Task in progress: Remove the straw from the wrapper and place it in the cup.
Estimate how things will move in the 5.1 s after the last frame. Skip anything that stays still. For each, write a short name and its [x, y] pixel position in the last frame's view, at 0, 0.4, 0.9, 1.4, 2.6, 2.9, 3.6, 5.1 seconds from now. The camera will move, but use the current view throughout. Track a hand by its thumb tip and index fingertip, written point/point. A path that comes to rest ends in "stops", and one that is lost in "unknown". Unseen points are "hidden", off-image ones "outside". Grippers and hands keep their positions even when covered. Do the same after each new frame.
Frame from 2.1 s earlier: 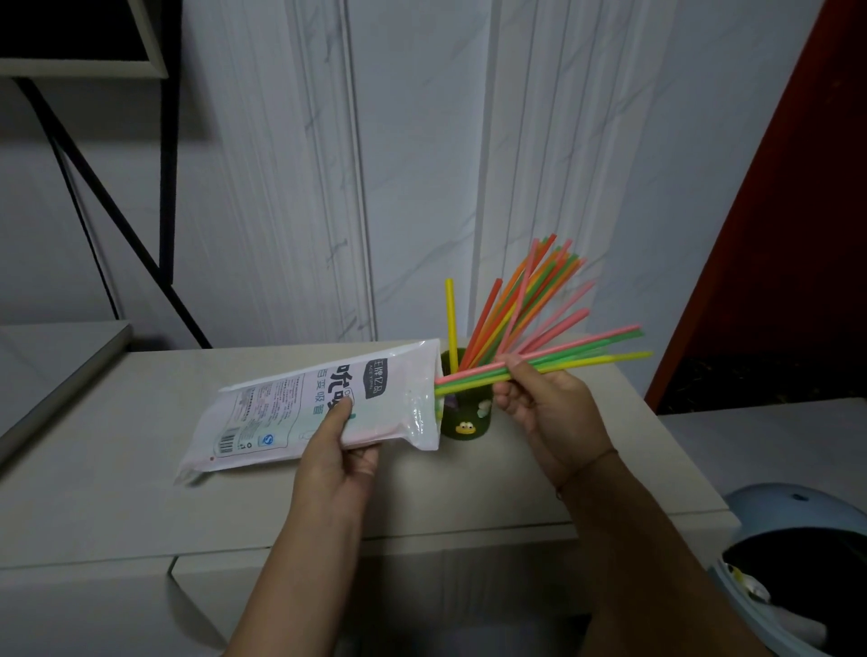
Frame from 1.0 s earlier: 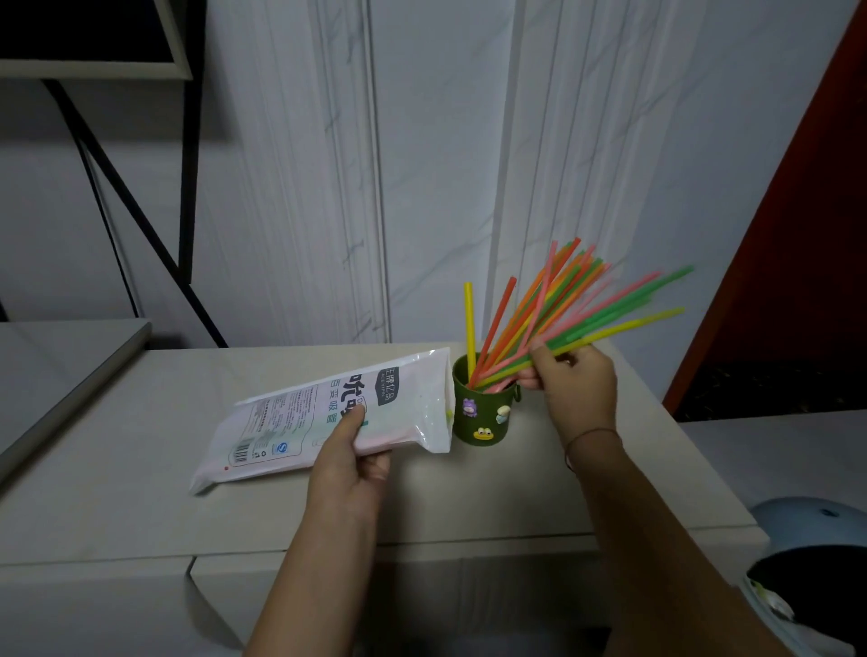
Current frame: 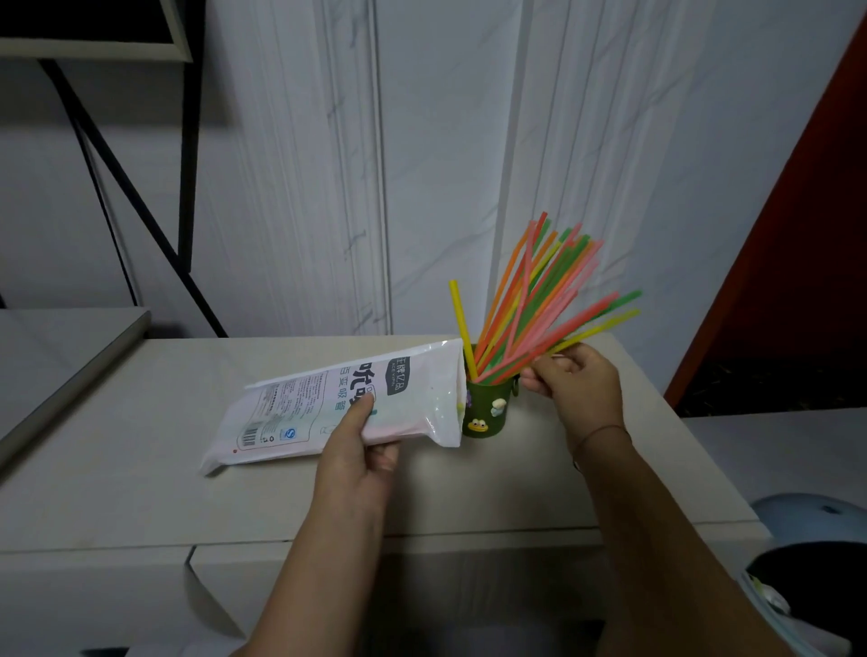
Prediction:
white plastic straw bag: [341, 405] [314, 372] [299, 328] [325, 388] [293, 402] [342, 404] [295, 418] [312, 407]
purple and yellow straw pair: hidden hidden [506, 393] [481, 390] [477, 392] [536, 378] [634, 351] [522, 365]
bunch of yellow and green straws: hidden hidden hidden [478, 410] [431, 413] [465, 437] [431, 415] [454, 417]
left hand: [381, 393]/[360, 382] [385, 376]/[355, 356] [403, 370]/[353, 329] [377, 383]/[359, 367] [342, 386]/[324, 375] [380, 397]/[362, 384] [345, 397]/[326, 396] [358, 391]/[338, 383]
right hand: [534, 356]/[537, 353] [484, 395]/[452, 402] [484, 383]/[466, 381] [479, 378]/[471, 370] [530, 375]/[516, 373] [490, 368]/[476, 365] [624, 332]/[618, 335] [509, 367]/[512, 381]

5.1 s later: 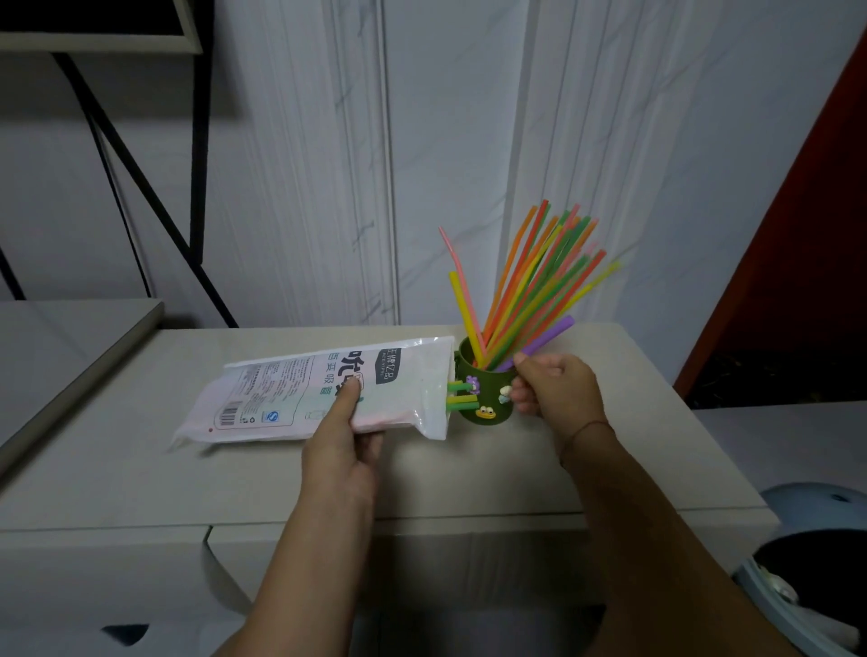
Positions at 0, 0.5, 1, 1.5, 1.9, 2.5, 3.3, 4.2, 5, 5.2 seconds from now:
white plastic straw bag: [322, 393] [310, 386] [309, 406] [309, 408] [299, 411] [307, 410] [319, 404] [315, 334] [340, 389] [325, 392]
bunch of yellow and green straws: [462, 402] [468, 401] [495, 386] [525, 372] [633, 344] [558, 334] [545, 322] [545, 330] stops
orange and green straw pair: hidden hidden hidden hidden hidden hidden hidden [502, 382] [480, 376] [488, 377]
left hand: [367, 377]/[347, 370] [369, 377]/[343, 370] [361, 384]/[340, 385] [362, 388]/[337, 391] [353, 389]/[330, 389] [357, 389]/[332, 391] [367, 387]/[344, 385] [398, 367]/[360, 336] [388, 387]/[373, 378] [375, 382]/[357, 376]
right hand: [516, 353]/[519, 368] [468, 394]/[468, 392] [470, 378]/[465, 376] [473, 369]/[465, 370] [614, 329]/[607, 329] [521, 340]/[526, 357] [516, 335]/[519, 345] [478, 377]/[455, 369] [476, 366]/[470, 364] [489, 367]/[482, 364]

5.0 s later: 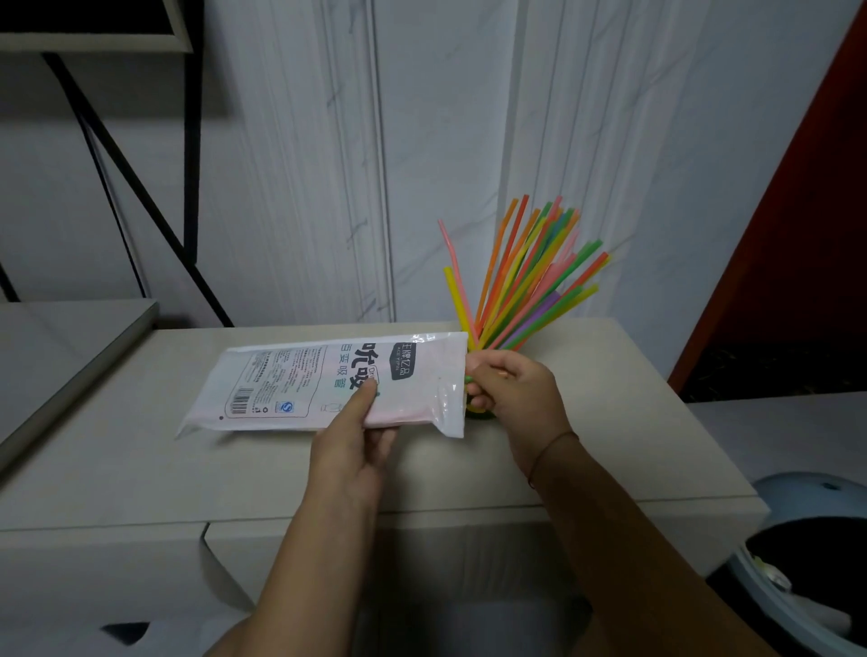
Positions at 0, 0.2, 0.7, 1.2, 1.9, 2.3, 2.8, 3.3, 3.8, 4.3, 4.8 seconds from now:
white plastic straw bag: [335, 385] [320, 388] [306, 398] [296, 406] [306, 406] [317, 398] [310, 326] [307, 392] [318, 398] [317, 401] [339, 393]
orange and green straw pair: [473, 370] [481, 371] [496, 362] [551, 336] [559, 330] [516, 314] hidden hidden hidden hidden hidden
bunch of green, yellow and pale pink straws: hidden hidden hidden hidden hidden hidden hidden [457, 394] [461, 380] [486, 371] [493, 374]
left hand: [382, 382]/[367, 374] [369, 378]/[352, 372] [356, 385]/[334, 379] [350, 388]/[326, 384] [358, 388]/[336, 386] [367, 387]/[348, 380] [392, 360]/[355, 333] [360, 383]/[336, 377] [364, 385]/[346, 378] [366, 386]/[346, 380] [386, 382]/[367, 372]
right hand: [469, 360]/[463, 359] [481, 362]/[475, 358] [505, 348]/[496, 346] [563, 317]/[550, 318] [548, 319]/[541, 330] [510, 335]/[523, 343] [480, 378]/[444, 376] [455, 372]/[443, 374] [479, 351]/[475, 353] [474, 353]/[465, 349] [465, 364]/[456, 362]

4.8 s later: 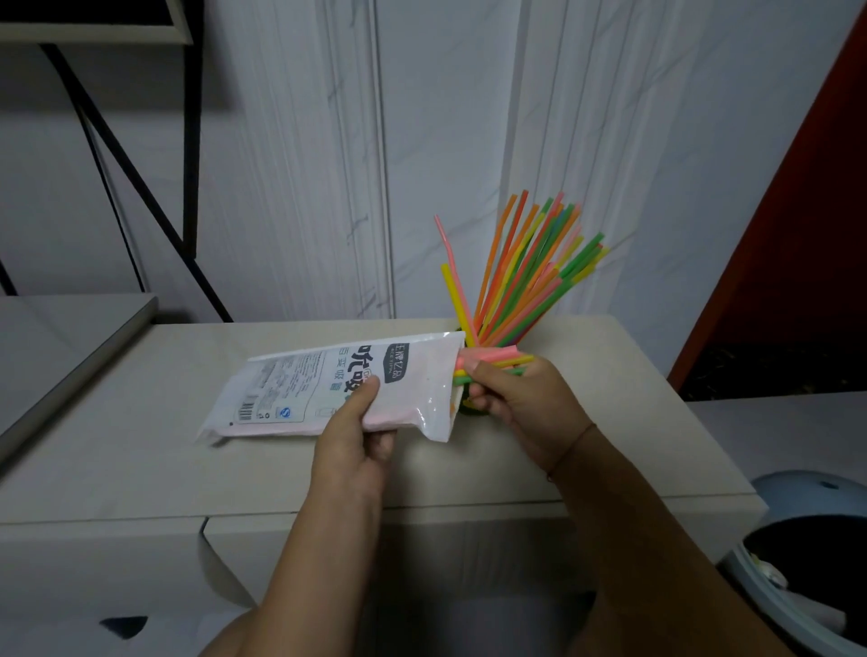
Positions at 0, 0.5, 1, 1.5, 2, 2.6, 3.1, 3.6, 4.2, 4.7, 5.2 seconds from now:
white plastic straw bag: [339, 389] [304, 397] [311, 404] [272, 409] [275, 411] [293, 404] [288, 355] [282, 312] [284, 356] [308, 374] [289, 386]
bunch of green, yellow and pale pink straws: [493, 370] [499, 358] [502, 349] [550, 332] [590, 310] [542, 314] stops
bunch of thick purple and pink straws: hidden [458, 349] [452, 353] [426, 340] [428, 342] [444, 349] [478, 396] [468, 408] [459, 382] [457, 375] [468, 373]
bunch of orange and green straws: hidden hidden hidden hidden hidden hidden hidden hidden [458, 404] [457, 399] [426, 393]
left hand: [386, 378]/[367, 368] [356, 379]/[337, 374] [362, 384]/[343, 378] [327, 382]/[307, 381] [331, 383]/[310, 379] [347, 383]/[327, 380] [364, 371]/[333, 353] [380, 348]/[336, 321] [376, 370]/[355, 353] [386, 378]/[373, 371] [357, 371]/[344, 367]
right hand: [466, 360]/[456, 358] [518, 335]/[505, 332] [478, 345]/[473, 337] [564, 312]/[556, 318] [571, 300]/[568, 303] [510, 332]/[525, 331] [505, 355]/[461, 369] [461, 375]/[429, 380] [450, 373]/[438, 378] [449, 365]/[447, 359] [510, 355]/[498, 356]

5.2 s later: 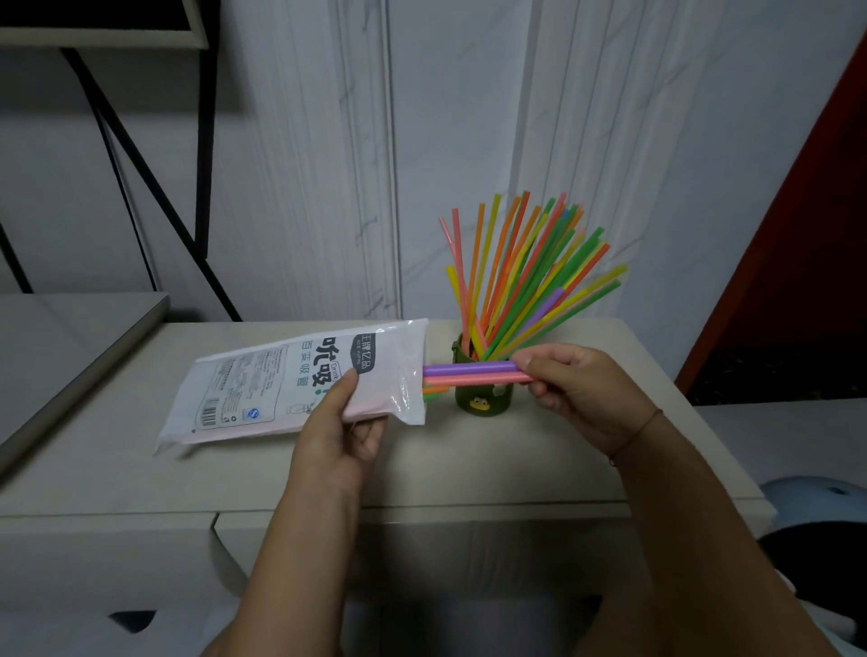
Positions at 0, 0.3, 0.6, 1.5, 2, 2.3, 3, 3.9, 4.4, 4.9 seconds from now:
white plastic straw bag: [301, 385] [330, 387] [324, 394] [325, 393] [333, 391] [307, 372] [292, 368] [311, 398] [331, 395] [306, 405]
bunch of thick purple and pink straws: [477, 374] [509, 356] [535, 339] [523, 330] [508, 332] [509, 323] stops
bunch of orange and green straws: [435, 393] [458, 406] [452, 401] [450, 398] [456, 400] [464, 401] [461, 402] [508, 358] [533, 342] [568, 326]
left hand: [367, 370]/[354, 367] [392, 379]/[379, 375] [388, 383]/[373, 380] [385, 380]/[373, 380] [391, 381]/[377, 380] [385, 368]/[368, 359] [369, 361]/[360, 360] [376, 376]/[362, 377] [396, 385]/[379, 381] [373, 382]/[356, 383]
right hand: [519, 356]/[507, 357] [488, 346]/[483, 346] [526, 325]/[519, 328] [521, 319]/[527, 333] [505, 323]/[507, 332] [493, 353]/[483, 378] [449, 382]/[444, 383] [476, 352]/[465, 357] [469, 351]/[460, 348] [542, 320]/[537, 322]

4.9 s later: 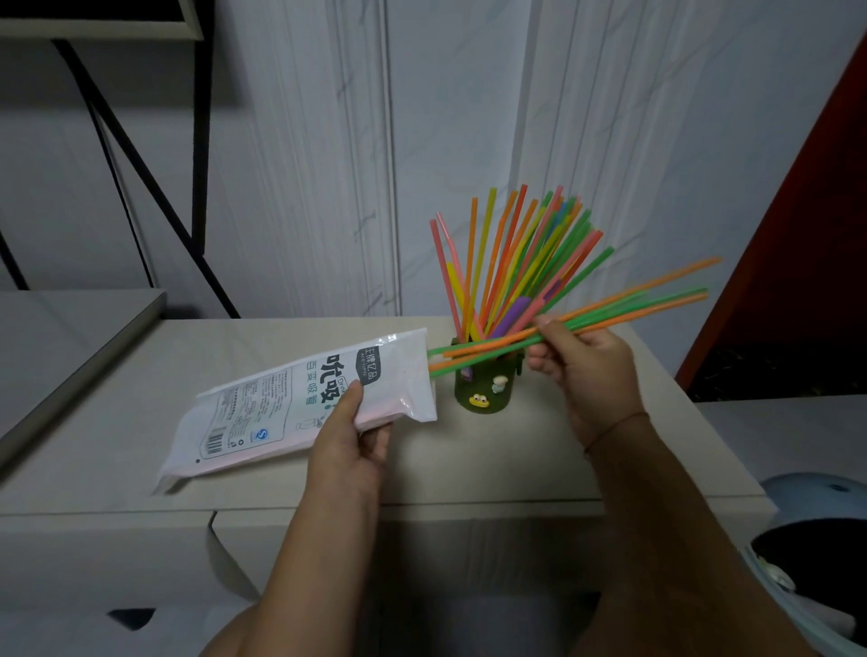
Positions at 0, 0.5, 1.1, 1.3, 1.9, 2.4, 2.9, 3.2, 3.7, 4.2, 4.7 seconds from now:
white plastic straw bag: [303, 402] [305, 404] [303, 404] [305, 405] [306, 404] [307, 402] [310, 402] [310, 401] [327, 394] [294, 370] [279, 316]
bunch of orange and green straws: [569, 322] [646, 295] [640, 287] [661, 285] [626, 271] [582, 268] [562, 288] [551, 288] [544, 302] stops
left hand: [372, 379]/[354, 381] [370, 379]/[353, 379] [370, 380]/[351, 379] [373, 381]/[357, 383] [374, 381]/[357, 384] [374, 379]/[357, 380] [376, 378]/[358, 379] [376, 379]/[359, 381] [386, 377]/[370, 377] [373, 359]/[355, 356] [373, 346]/[369, 345]
right hand: [542, 316]/[537, 318] [609, 286]/[607, 294] [603, 277]/[601, 285] [626, 270]/[624, 282] [578, 271]/[577, 283] [540, 275]/[542, 289] [522, 304]/[524, 304] [516, 312]/[523, 308] [527, 314]/[522, 313] [492, 390]/[494, 404] [445, 371]/[417, 378]

